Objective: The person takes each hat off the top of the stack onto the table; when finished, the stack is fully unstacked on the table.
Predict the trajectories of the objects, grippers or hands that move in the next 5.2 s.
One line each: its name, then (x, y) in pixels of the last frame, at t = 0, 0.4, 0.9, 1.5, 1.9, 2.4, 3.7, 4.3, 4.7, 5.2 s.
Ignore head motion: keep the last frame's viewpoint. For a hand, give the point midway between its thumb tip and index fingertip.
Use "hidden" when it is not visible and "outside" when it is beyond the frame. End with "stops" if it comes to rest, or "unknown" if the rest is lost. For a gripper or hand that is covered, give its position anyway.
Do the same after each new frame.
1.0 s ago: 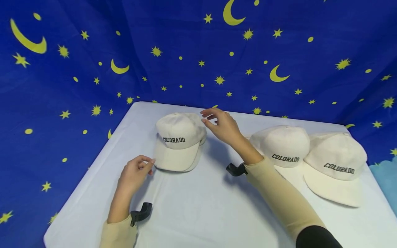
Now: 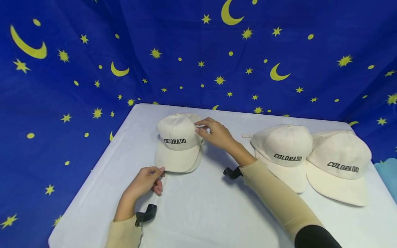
white COLORADO baseball cap: (177, 141) (177, 141) (177, 141) (176, 138) (175, 136) (174, 134) (193, 133) (202, 133) (211, 137) (220, 141)
left hand: (162, 173) (161, 171) (160, 170) (156, 167) (155, 165) (155, 164) (175, 168) (182, 166) (194, 172) (205, 175)
right hand: (194, 127) (194, 129) (192, 130) (192, 128) (193, 126) (194, 122) (220, 118) (232, 121) (240, 123) (246, 126)

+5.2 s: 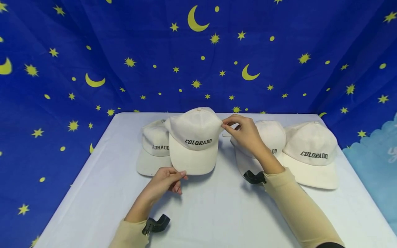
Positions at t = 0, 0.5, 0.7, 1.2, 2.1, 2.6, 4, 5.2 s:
white COLORADO baseball cap: (196, 141) (202, 145) (204, 146) (206, 148) (207, 150) (208, 150) (209, 150) (210, 146)
left hand: (185, 176) (189, 181) (190, 181) (191, 181) (191, 184) (191, 183) (195, 185) (154, 168)
right hand: (220, 125) (225, 128) (226, 130) (227, 133) (227, 136) (227, 136) (228, 131) (177, 132)

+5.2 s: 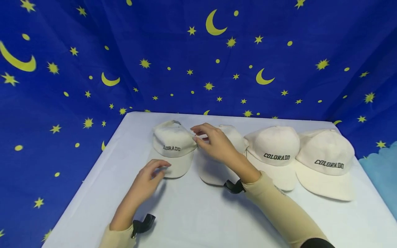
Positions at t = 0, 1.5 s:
left hand: (166, 169) (167, 178)
right hand: (191, 134) (177, 148)

